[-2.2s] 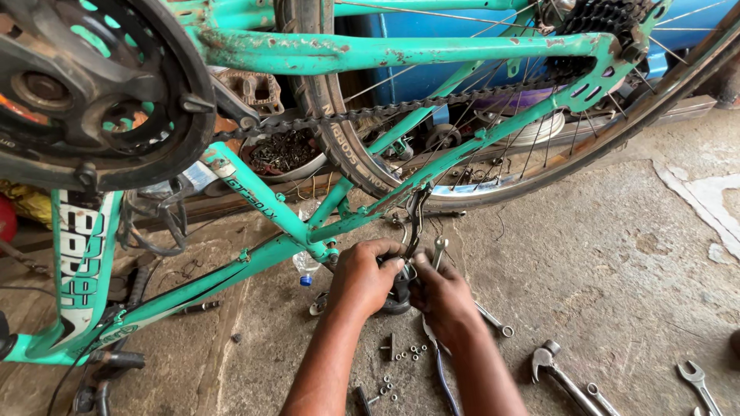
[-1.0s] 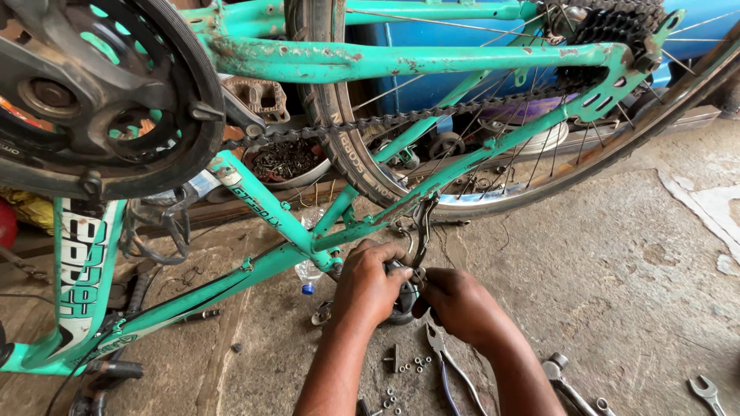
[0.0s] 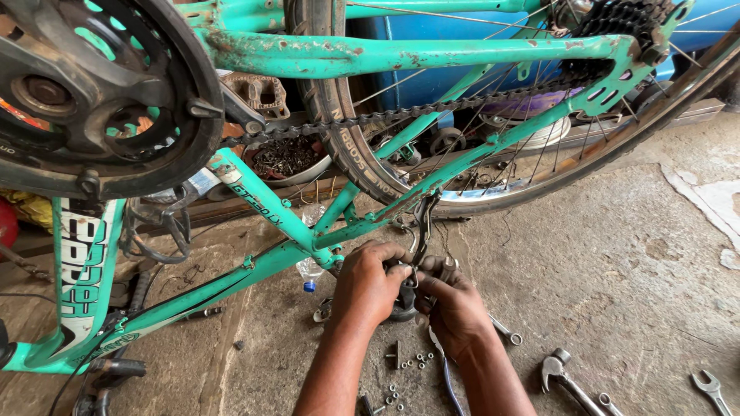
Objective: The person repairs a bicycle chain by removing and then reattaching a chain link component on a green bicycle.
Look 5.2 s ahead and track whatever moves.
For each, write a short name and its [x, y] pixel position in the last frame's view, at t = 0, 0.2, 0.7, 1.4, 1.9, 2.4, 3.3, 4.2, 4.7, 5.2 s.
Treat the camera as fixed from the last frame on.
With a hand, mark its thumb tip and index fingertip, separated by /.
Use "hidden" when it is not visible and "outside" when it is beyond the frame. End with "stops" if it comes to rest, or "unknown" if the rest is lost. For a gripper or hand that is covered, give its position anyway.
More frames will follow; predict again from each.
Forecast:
small silver spanner: [449, 267] [441, 269] [453, 264] [450, 274] [458, 278] [460, 277] [464, 296] [454, 273] [459, 282] [463, 293]
left hand: [407, 270]/[402, 258] [408, 270]/[403, 259] [413, 250]/[409, 259] [405, 243]/[406, 259] [409, 257]/[413, 258] [407, 248]/[409, 249] [414, 253]/[418, 260] [404, 249]/[405, 255] [403, 249]/[404, 250] [398, 243]/[402, 249]
right hand: [422, 274]/[419, 267] [423, 266]/[419, 270] [430, 260]/[423, 260] [419, 277]/[420, 288] [431, 278]/[425, 285] [422, 280]/[432, 293] [430, 282]/[433, 278] [424, 259]/[421, 260] [409, 294]/[416, 267] [433, 274]/[434, 272]

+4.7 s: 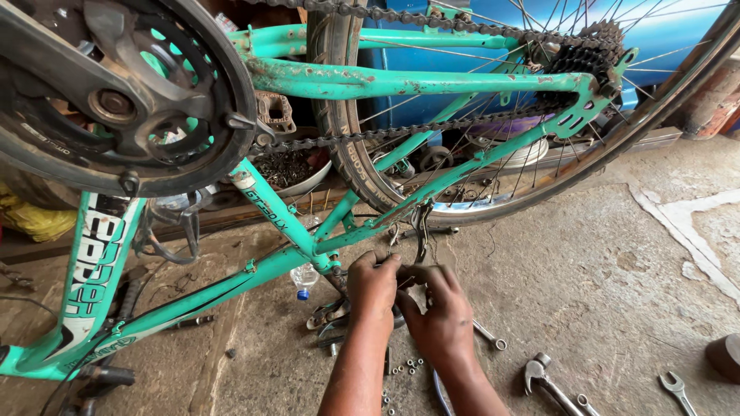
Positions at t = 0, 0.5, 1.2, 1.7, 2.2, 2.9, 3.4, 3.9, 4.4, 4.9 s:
left hand: [398, 255]/[399, 256] [393, 250]/[397, 256] [390, 247]/[389, 250] [355, 248]/[361, 257] [244, 279]/[237, 259] [237, 278]/[231, 271] [274, 243]/[271, 242] [277, 240]/[272, 226] [249, 272]/[248, 264] [251, 277]/[247, 275]
right hand: [405, 295]/[412, 270] [426, 278]/[427, 277] [421, 273]/[418, 275] [464, 263]/[447, 272] [386, 265]/[394, 260] [367, 286]/[364, 288] [381, 306]/[380, 307] [337, 296]/[340, 289] [273, 258]/[270, 253] [279, 267]/[264, 251]

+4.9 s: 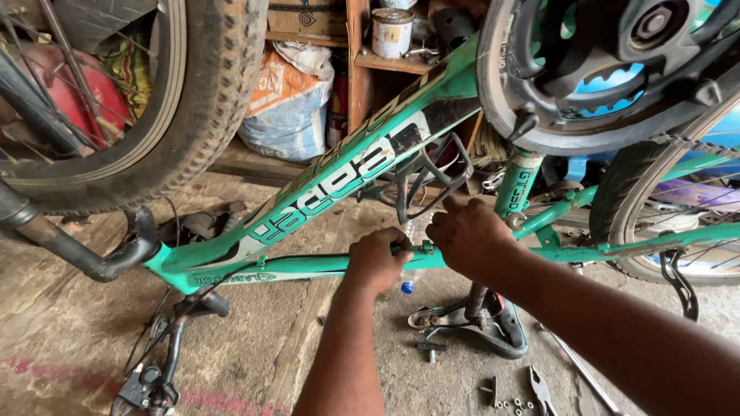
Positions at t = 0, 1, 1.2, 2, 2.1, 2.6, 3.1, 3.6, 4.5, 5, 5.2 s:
left hand: [411, 256]/[405, 252] [459, 235]/[447, 235] [441, 221]/[432, 217] [668, 334]/[624, 273] [685, 356]/[635, 294] [562, 296]/[535, 279] [568, 306]/[540, 277] [628, 336]/[605, 307] [561, 357]/[538, 326] [562, 346]/[534, 319] [574, 340]/[552, 311]
right hand: [461, 258]/[446, 236] [522, 402]/[517, 386] [565, 376]/[557, 352] [619, 379]/[622, 367] [587, 385]/[586, 376] outside outside outside [530, 405]/[509, 390] [492, 411]/[485, 404] outside

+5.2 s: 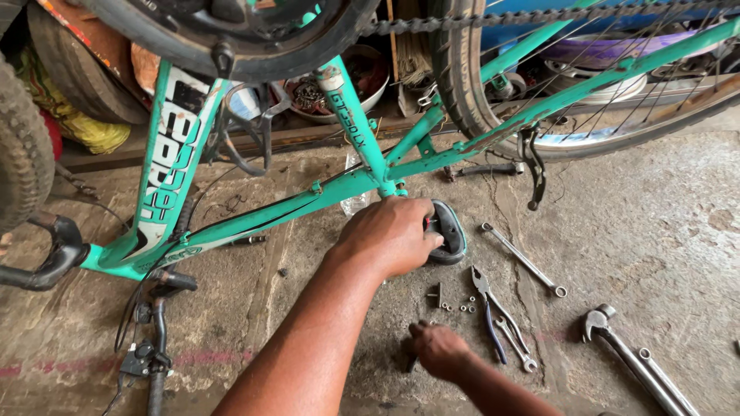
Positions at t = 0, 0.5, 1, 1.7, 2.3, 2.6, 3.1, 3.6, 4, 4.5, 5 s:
black brake pad with threaded stud: [410, 354] [449, 230] hidden hidden outside [575, 150] [553, 163] hidden hidden hidden hidden
black curved brake caliper: [534, 168] [534, 168] [534, 168] [534, 168] [534, 168] [550, 170] [543, 160] [535, 165] [536, 169] [533, 171] [528, 167]
left hand: [439, 241]/[426, 219] [428, 196]/[412, 175] [674, 88]/[665, 70] [633, 65]/[628, 16] [619, 106]/[598, 73] [533, 155]/[526, 140] [502, 155]/[504, 161] [510, 149]/[510, 152] [515, 152]/[515, 152] [513, 145]/[517, 151] [504, 155]/[502, 149]
right hand: [421, 339]/[419, 341] [426, 223]/[420, 221] [716, 144]/[714, 121] [721, 89]/[701, 44] [612, 151]/[615, 116] [606, 175]/[610, 154] [606, 155]/[613, 138] [596, 135]/[602, 122] [599, 132]/[604, 123] [581, 139]/[585, 130] [542, 169]/[559, 137]

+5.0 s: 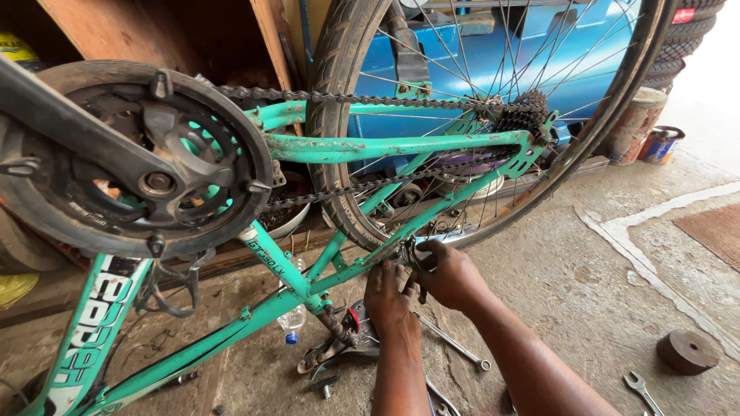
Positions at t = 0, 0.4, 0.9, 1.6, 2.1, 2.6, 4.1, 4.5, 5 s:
left hand: [386, 266]/[387, 260] [383, 265]/[377, 259] [384, 271]/[385, 260] [383, 268]/[382, 268] [390, 265]/[388, 253] [402, 268]/[395, 254] [390, 267]/[395, 262] [391, 261]/[397, 259] [386, 261]/[382, 248]
right hand: [412, 274]/[421, 248] [411, 276]/[421, 253] [415, 278]/[420, 255] [416, 279]/[415, 255] [424, 280]/[420, 260] [423, 282]/[423, 262] [423, 281]/[424, 259] [420, 279]/[421, 263] [408, 284]/[412, 284]

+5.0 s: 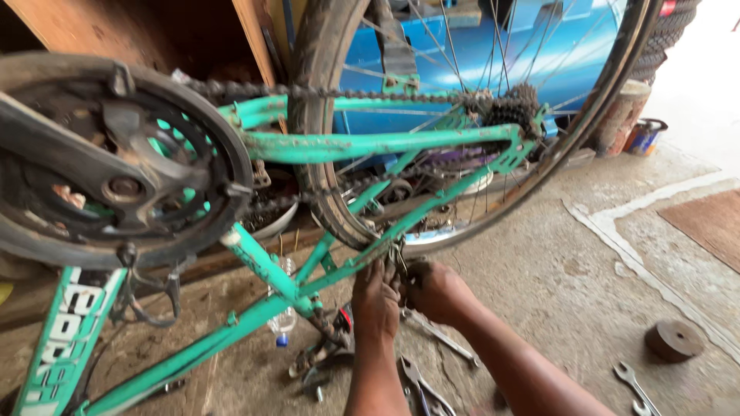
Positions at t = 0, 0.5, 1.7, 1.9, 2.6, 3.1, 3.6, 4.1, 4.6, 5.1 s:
black curved brake caliper: [399, 260] [399, 263] [386, 263] [388, 253] [393, 252] [389, 265] [386, 269] [383, 264] [384, 269] [386, 276]
left hand: [376, 262]/[372, 248] [378, 266]/[384, 251] [368, 269]/[376, 261] [374, 274]/[370, 272] [385, 264]/[369, 238] [385, 258]/[371, 225] [381, 258]/[374, 238] [379, 260]/[377, 231] [376, 261]/[377, 234] [381, 262]/[381, 240]
right hand: [400, 285]/[403, 285] [398, 288]/[407, 289] [392, 252]/[392, 250] [392, 250]/[396, 247] [398, 262]/[400, 258] [387, 276]/[382, 283] [388, 269]/[389, 264] [382, 272]/[388, 269] [391, 268]/[393, 251] [425, 347]/[427, 344]

